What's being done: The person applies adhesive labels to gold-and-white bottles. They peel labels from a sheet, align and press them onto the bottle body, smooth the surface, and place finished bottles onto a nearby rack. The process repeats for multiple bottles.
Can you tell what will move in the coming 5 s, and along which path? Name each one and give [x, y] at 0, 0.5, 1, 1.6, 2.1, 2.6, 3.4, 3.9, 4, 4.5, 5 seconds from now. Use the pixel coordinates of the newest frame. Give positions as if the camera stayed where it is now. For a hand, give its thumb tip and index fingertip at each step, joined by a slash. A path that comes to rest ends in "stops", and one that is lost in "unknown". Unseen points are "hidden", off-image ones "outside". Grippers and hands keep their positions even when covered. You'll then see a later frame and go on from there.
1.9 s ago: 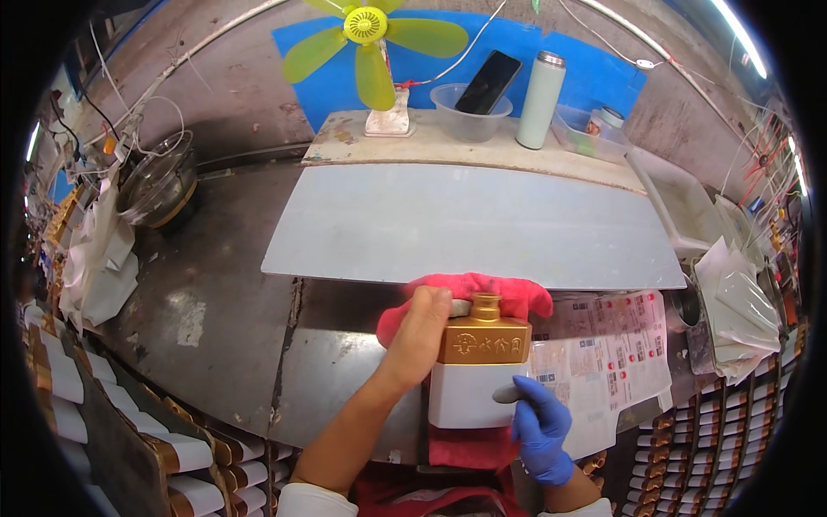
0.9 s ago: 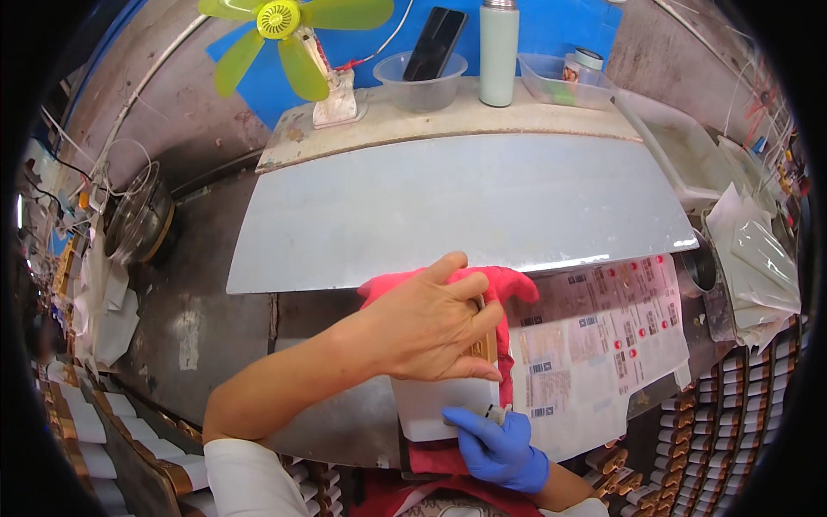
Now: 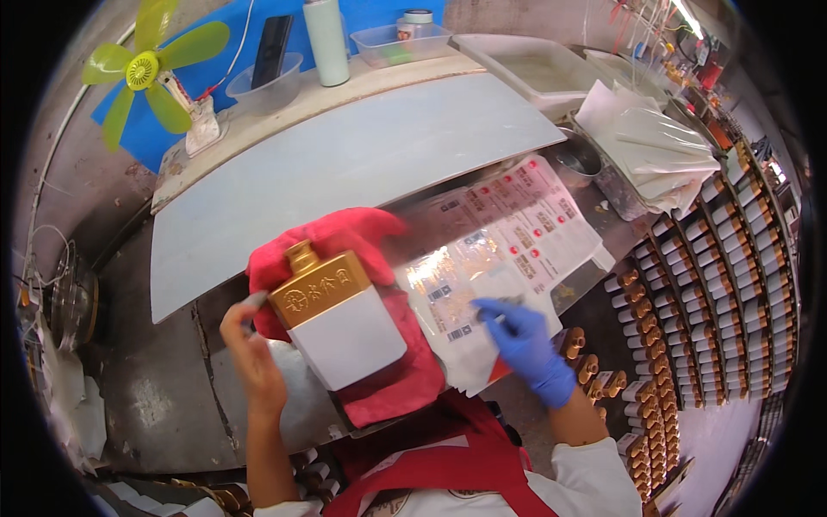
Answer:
front label with red logo: [531, 265] [532, 300] [539, 316] [434, 368] [351, 340] [353, 341] [355, 340] [356, 337] [355, 338] [357, 337] [351, 340]
red plastic scraper card: [499, 370] [548, 382] [548, 373] [501, 370] [430, 361] [423, 365] [435, 359] [438, 364] [435, 367] [429, 368] [449, 344]
left hand: [257, 335]/[259, 303] [269, 380]/[270, 355] [274, 376]/[277, 354] [288, 379]/[279, 349] [338, 343]/[295, 308] [323, 330]/[284, 299] [304, 331]/[284, 300] [308, 343]/[282, 305] [324, 342]/[284, 304] [342, 345]/[287, 303] [333, 342]/[286, 302]
right hand: [489, 322]/[480, 302] [555, 344]/[540, 318] [553, 328]/[553, 332] [468, 368]/[471, 364] [387, 322]/[386, 311] [380, 334]/[392, 277] [399, 306]/[390, 290] [391, 317]/[393, 288] [387, 324]/[392, 289] [383, 334]/[394, 289] [408, 303]/[407, 275]

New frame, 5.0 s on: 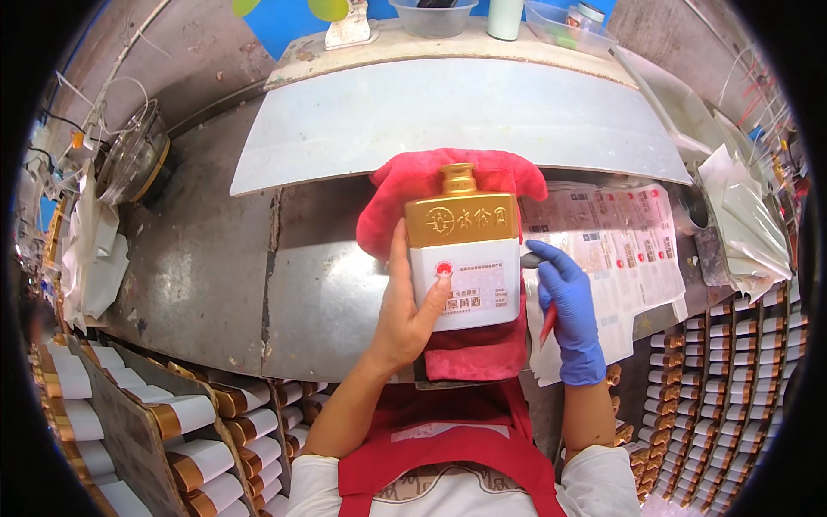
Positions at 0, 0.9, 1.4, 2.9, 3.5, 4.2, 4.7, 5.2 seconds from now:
red plastic scraper card: [547, 326] [517, 337] [513, 331] [495, 287] [495, 288] [497, 287] [491, 288] [490, 287]
left hand: [447, 281]/[405, 222] [448, 266]/[408, 215] [442, 269]/[407, 213] [466, 337]/[405, 250] [466, 336]/[403, 251] [461, 334]/[395, 259] [464, 334]/[393, 261] [463, 334]/[389, 265]
right hand: [527, 270]/[529, 243] [493, 282]/[516, 243] [494, 272]/[522, 225] [497, 315]/[507, 264] [496, 312]/[505, 265] [498, 313]/[509, 262] [491, 313]/[499, 266] [491, 310]/[499, 263]

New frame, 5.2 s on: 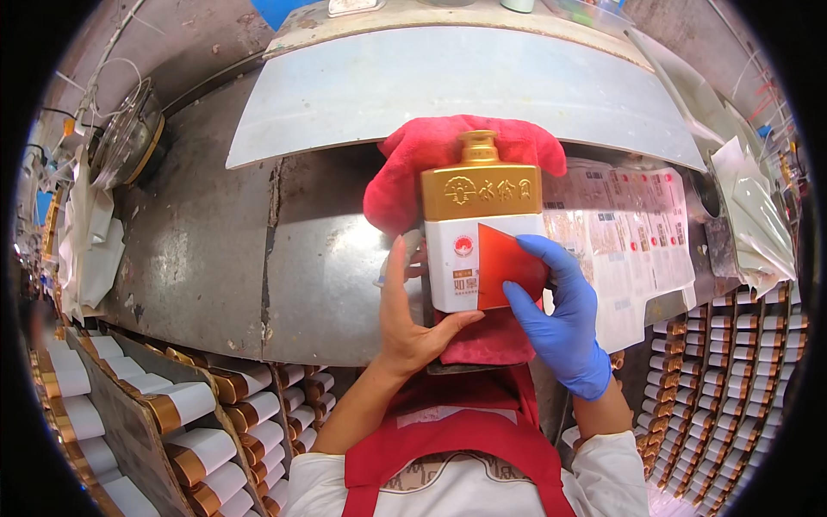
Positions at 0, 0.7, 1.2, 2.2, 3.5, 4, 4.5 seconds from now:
red plastic scraper card: [510, 266] [510, 264] [511, 265] [502, 265] [504, 264] [576, 301] [533, 323]
right hand: [510, 291]/[521, 240] [509, 285]/[525, 234] [509, 283]/[524, 235] [506, 284]/[511, 237] [505, 281]/[513, 233] [580, 255]/[577, 252] [505, 272]/[536, 220]

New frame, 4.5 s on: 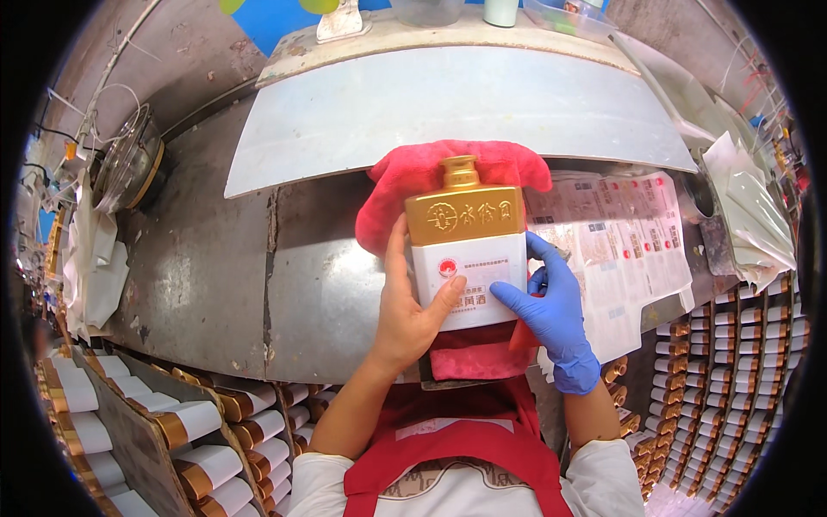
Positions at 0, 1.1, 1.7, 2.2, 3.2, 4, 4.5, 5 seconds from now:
gold-and-white bottle: [469, 246] [468, 245] [467, 245] [466, 244] [471, 246] [466, 254] [471, 248] [614, 335]
front label with red logo: [472, 283] [472, 282] [474, 283] [472, 283] [479, 272] [469, 284] [476, 282] [623, 366]
red plastic scraper card: [523, 337] [522, 336] [538, 327] [542, 316] [438, 293] [447, 332] [521, 198] [651, 362]
left hand: [458, 280]/[406, 215] [458, 280]/[408, 218] [441, 280]/[401, 215] [442, 287]/[404, 217] [407, 273]/[407, 221] [387, 296]/[396, 240] [434, 351]/[390, 247] [428, 385]/[406, 254]
right hand: [493, 289]/[522, 236] [495, 288]/[518, 240] [509, 279]/[522, 236] [531, 261]/[529, 232] [468, 316]/[453, 304] [474, 364]/[459, 356] [469, 160]/[471, 168] [635, 387]/[649, 363]

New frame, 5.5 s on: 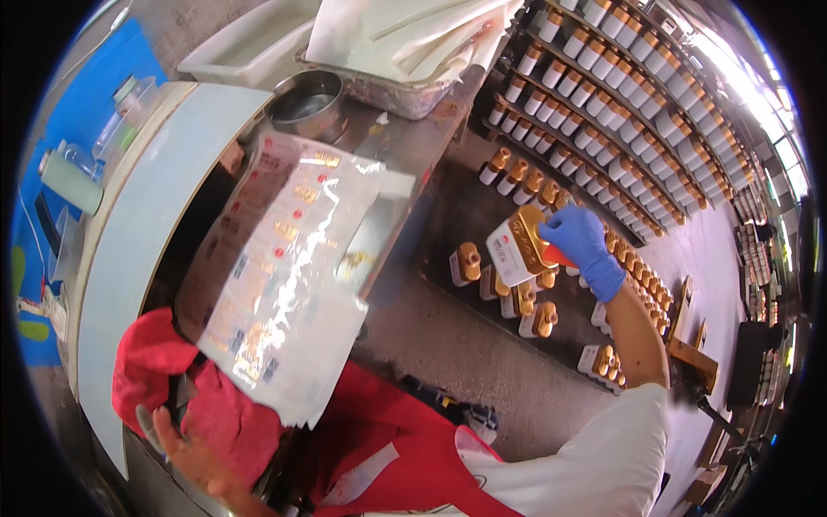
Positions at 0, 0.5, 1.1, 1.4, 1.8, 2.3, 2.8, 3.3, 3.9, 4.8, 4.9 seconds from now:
gold-and-white bottle: [522, 246] [500, 237] hidden hidden hidden hidden hidden hidden hidden hidden hidden
front label with red logo: [505, 255] [490, 239] hidden hidden hidden hidden hidden hidden hidden hidden hidden
back label with barcode: [262, 355] [262, 355] [262, 355] [262, 355] [262, 355] [262, 355] [262, 355] [262, 355] [275, 351] [365, 323] [364, 324]
red plastic scraper card: [556, 256] [511, 245] hidden hidden hidden [307, 431] hidden hidden [319, 376] [412, 364] [412, 367]
right hand: [541, 227]/[549, 230] [511, 229]/[519, 235] [496, 237]/[490, 236] [378, 296]/[355, 284] [268, 418]/[276, 411] [254, 424]/[251, 426] [229, 410]/[206, 370] [240, 438]/[210, 384] [288, 341]/[261, 334] [379, 322]/[390, 325] [383, 323]/[394, 325]

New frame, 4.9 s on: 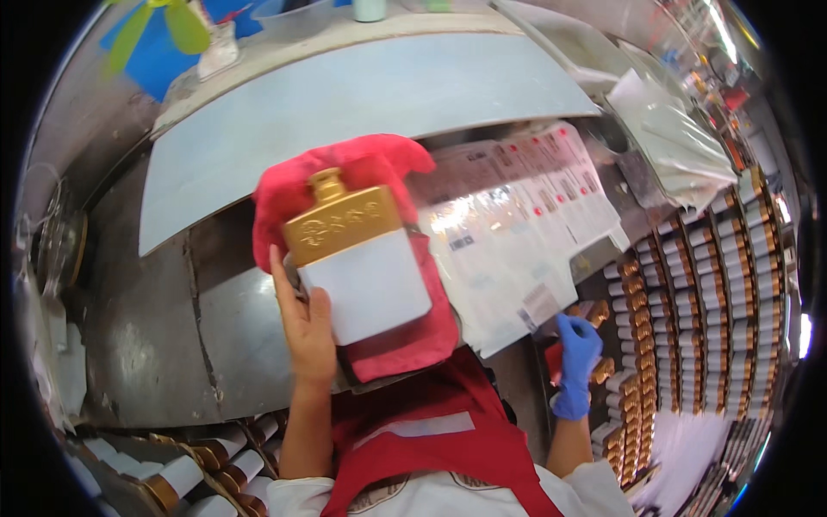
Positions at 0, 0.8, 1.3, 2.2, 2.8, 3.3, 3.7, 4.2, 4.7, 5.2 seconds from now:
back label with barcode: [539, 308] [370, 303] [372, 294] [373, 315] [368, 291] stops
red plastic scraper card: [554, 362] [450, 310] [439, 306] [448, 328] [430, 306] [445, 301] [445, 325] [443, 325] [440, 313] [442, 311]
left hand: [325, 288]/[281, 247] [346, 306]/[300, 258] [354, 274]/[283, 233] [359, 320]/[345, 316] [340, 286]/[324, 289] [330, 275]/[291, 238] [354, 290]/[300, 243] [346, 291]/[294, 247] [342, 276]/[294, 232] [338, 274]/[289, 232]
right hand: [564, 318]/[565, 324] [407, 266]/[416, 259] [404, 266]/[415, 260] [408, 290]/[420, 283] [399, 265]/[410, 254] [411, 250]/[418, 209] [401, 286]/[416, 233] [397, 283]/[416, 231] [390, 276]/[413, 235] [395, 269]/[411, 232]

